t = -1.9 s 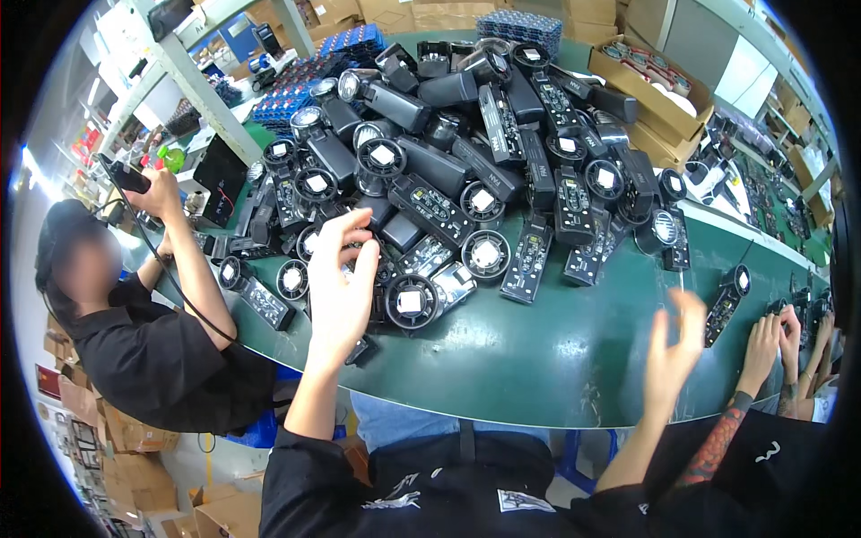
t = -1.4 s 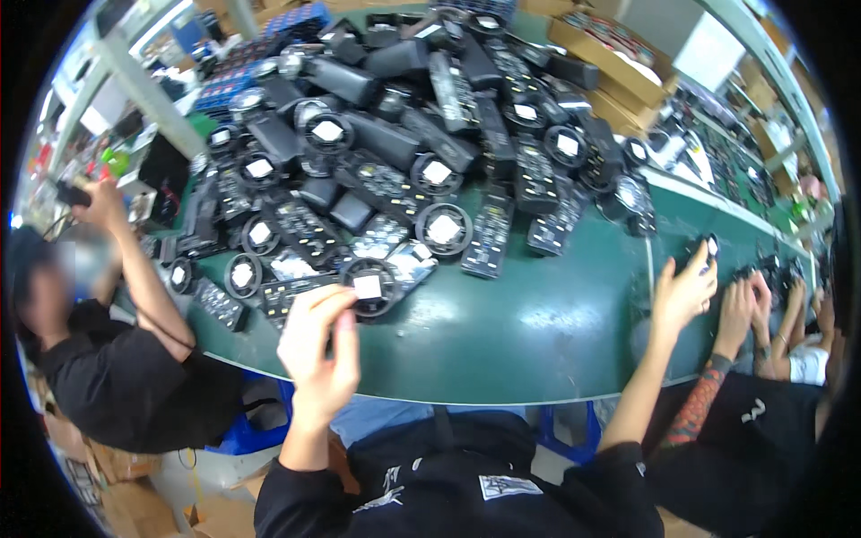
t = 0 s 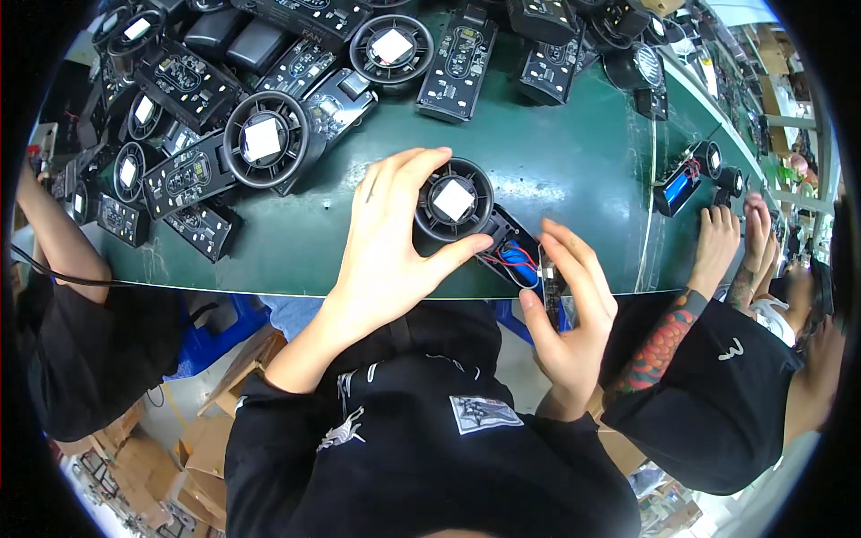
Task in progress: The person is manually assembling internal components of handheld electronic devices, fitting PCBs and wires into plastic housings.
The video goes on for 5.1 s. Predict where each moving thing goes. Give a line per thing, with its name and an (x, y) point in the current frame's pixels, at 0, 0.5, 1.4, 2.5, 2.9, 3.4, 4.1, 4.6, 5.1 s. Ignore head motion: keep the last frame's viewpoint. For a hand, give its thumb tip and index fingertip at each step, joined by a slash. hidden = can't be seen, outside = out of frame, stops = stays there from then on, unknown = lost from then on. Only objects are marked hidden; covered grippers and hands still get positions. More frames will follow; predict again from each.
black handheld fan with circuit board: (491, 235) (532, 249) (499, 227) (497, 225) (493, 225) (495, 222) (495, 224) (495, 218) (492, 216)
left hand: (471, 237)/(444, 152) (499, 387)/(489, 308) (479, 325)/(459, 238) (477, 305)/(487, 246) (472, 301)/(479, 263) (481, 239)/(464, 210) (478, 231)/(471, 206) (477, 222)/(467, 203) (482, 216)/(473, 204)
right hand: (528, 292)/(542, 239) (540, 250)/(549, 203) (514, 267)/(541, 219) (513, 250)/(516, 222) (498, 250)/(504, 222) (493, 246)/(496, 216) (489, 286)/(519, 202) (486, 298)/(521, 202) (492, 293)/(522, 196)

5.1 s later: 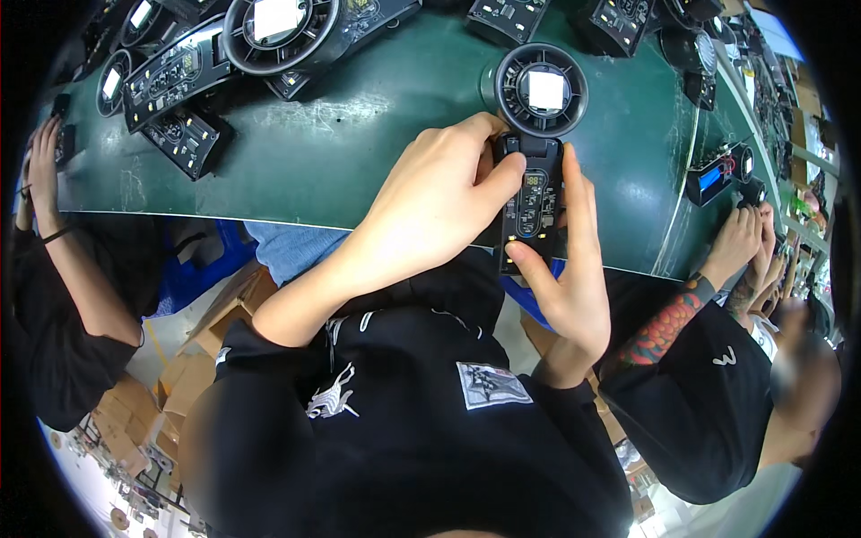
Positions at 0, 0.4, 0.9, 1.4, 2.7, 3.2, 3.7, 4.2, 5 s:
black handheld fan with circuit board: (534, 159) (534, 160) (533, 162) (531, 160) (450, 130) (403, 104) (355, 97) stops
black handheld fan with circuit board: (718, 175) (718, 175) (718, 175) (718, 175) (723, 178) (670, 172) (649, 170) (614, 187) (624, 166)
left hand: (523, 157)/(510, 143) (526, 156)/(517, 143) (522, 162)/(511, 139) (517, 140)/(508, 158) (420, 124)/(412, 103) (372, 189)/(425, 123) (478, 240)/(516, 222) (529, 220)/(555, 161) (566, 221)/(602, 129)
right hand: (515, 246)/(567, 145) (548, 163)/(548, 137) (540, 164)/(540, 139) (561, 172)/(551, 130) (695, 150)/(725, 154) (663, 214)/(697, 170) (647, 168)/(668, 178) (624, 208)/(637, 176) (637, 216)/(665, 172)

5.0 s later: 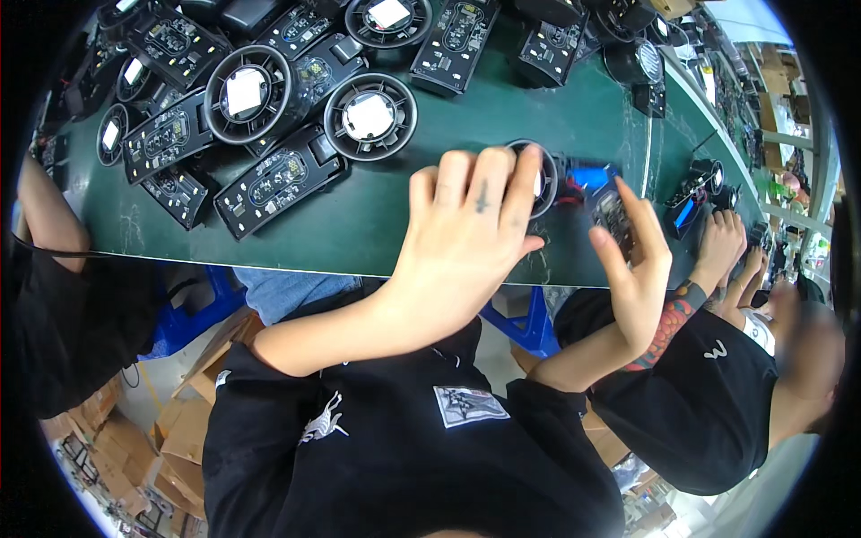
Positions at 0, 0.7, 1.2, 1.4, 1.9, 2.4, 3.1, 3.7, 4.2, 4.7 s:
black handheld fan with circuit board: (565, 186) (522, 216) (513, 237) (518, 192) (528, 181) (529, 182) (529, 182) (524, 181) (517, 183) (490, 196)
left hand: (517, 246)/(535, 156) (486, 239)/(508, 174) (467, 304)/(479, 254) (487, 345)/(509, 313) (497, 257)/(507, 176) (496, 246)/(517, 192) (488, 250)/(512, 196) (483, 233)/(483, 191) (495, 193)/(482, 171) (504, 204)/(480, 182)
right hand: (587, 230)/(611, 184) (551, 243)/(559, 174) (531, 236)/(538, 166) (533, 224)/(544, 157) (553, 221)/(557, 178) (553, 231)/(553, 191) (539, 228)/(548, 192) (515, 219)/(547, 188) (520, 229)/(540, 186) (485, 250)/(493, 238)

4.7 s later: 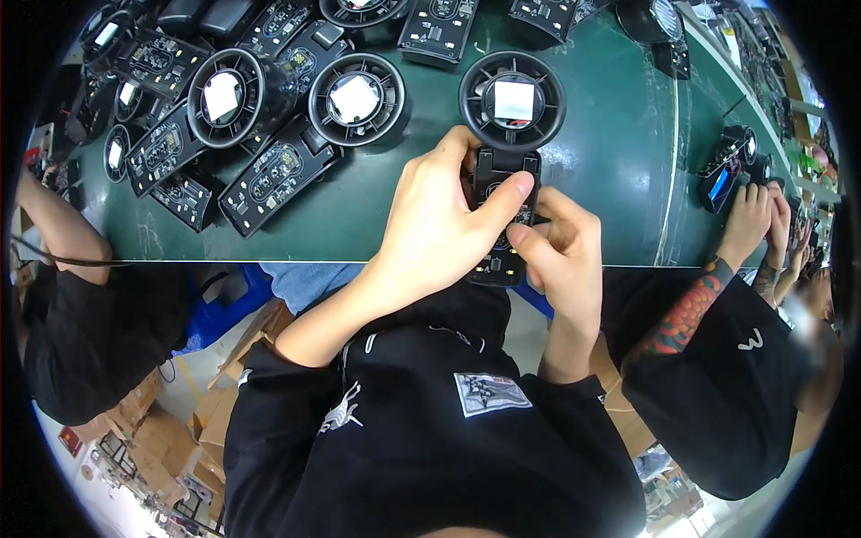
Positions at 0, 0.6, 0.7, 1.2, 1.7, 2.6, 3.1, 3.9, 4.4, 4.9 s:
black handheld fan with circuit board: (507, 171) (516, 167) (513, 161) (518, 159) (470, 153) (423, 155) stops
black handheld fan with circuit board: (725, 169) (725, 169) (725, 169) (725, 169) (713, 150) (580, 217) (608, 198) (610, 173) (602, 173) (564, 184)
left hand: (522, 179)/(497, 156) (508, 151)/(501, 145) (500, 144)/(499, 147) (501, 155)/(498, 148) (442, 159)/(438, 127) (542, 245)/(572, 166) (575, 337)/(597, 289) (562, 320)/(586, 281) (579, 230)/(593, 168) (542, 250)/(562, 182)
right hand: (506, 230)/(515, 216) (510, 225)/(514, 195) (505, 236)/(516, 178) (499, 253)/(517, 178) (702, 163)/(723, 159) (594, 258)/(603, 174) (623, 187)/(643, 126) (626, 204)/(648, 141) (621, 206)/(631, 151) (581, 244)/(594, 165)

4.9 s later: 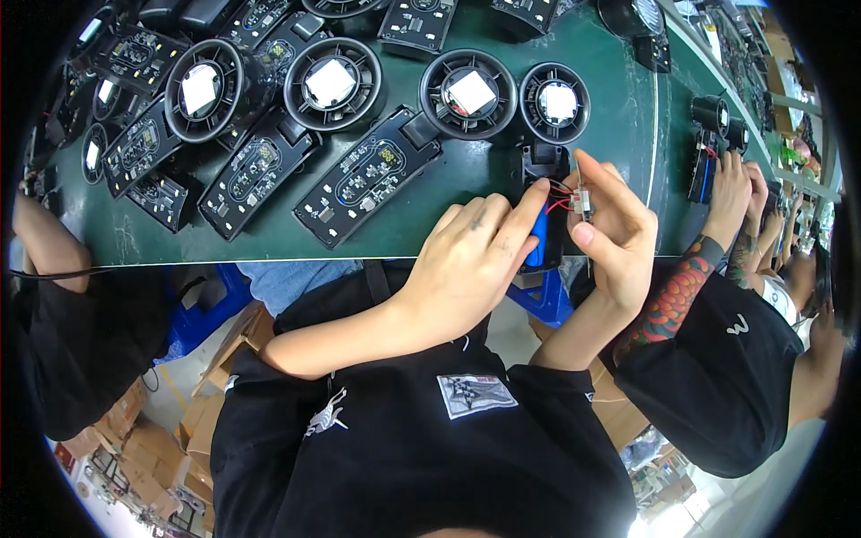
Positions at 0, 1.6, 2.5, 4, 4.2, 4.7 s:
black handheld fan with circuit board: (549, 171) (550, 168) (545, 168) (548, 204) (549, 202) (554, 189)
left hand: (523, 242)/(543, 173) (521, 244)/(538, 191) (535, 175)/(510, 163) (509, 266)/(505, 160) (514, 269)/(510, 159) (502, 282)/(514, 159)
right hand: (563, 235)/(574, 156) (564, 202)/(579, 166) (539, 196)/(568, 155) (532, 259)/(572, 174) (539, 252)/(572, 168) (541, 243)/(576, 157)

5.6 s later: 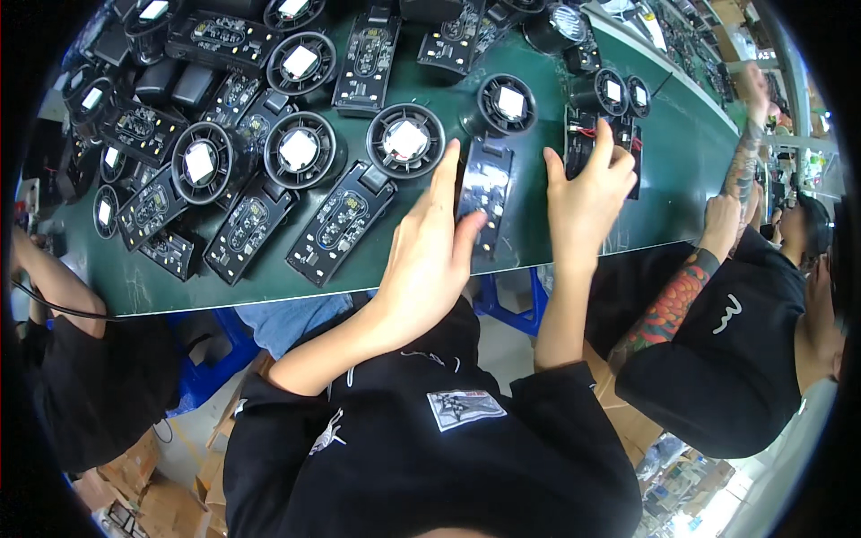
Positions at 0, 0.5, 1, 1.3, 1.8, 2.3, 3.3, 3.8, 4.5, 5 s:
black handheld fan with circuit board: (365, 195) (365, 195) (365, 195) (365, 195) (370, 226) (98, 251) hidden hidden hidden hidden
black handheld fan with circuit board: (491, 164) (482, 141) (482, 141) (482, 141) (444, 249) (122, 313) hidden hidden hidden hidden
black handheld fan with circuit board: (592, 128) (574, 178) (566, 160) (572, 160) (570, 154) (566, 154) (556, 162) (484, 235) (472, 226) (465, 197)
left hand: (476, 218)/(451, 148) (459, 192)/(439, 162) (444, 239)/(402, 188) (510, 223)/(431, 175) (425, 310)/(384, 250) (95, 267)/(114, 274) (117, 235)/(106, 227) (439, 207)/(497, 150) (442, 247)/(431, 177) (482, 311)/(467, 264)
right hand: (561, 153)/(605, 127) (590, 195)/(590, 166) (544, 184)/(598, 160) (549, 179)/(587, 161) (548, 170)/(585, 155) (549, 170)/(583, 155) (529, 185)/(567, 161) (500, 262)/(502, 191) (500, 235)/(488, 164) (478, 219)/(500, 155)

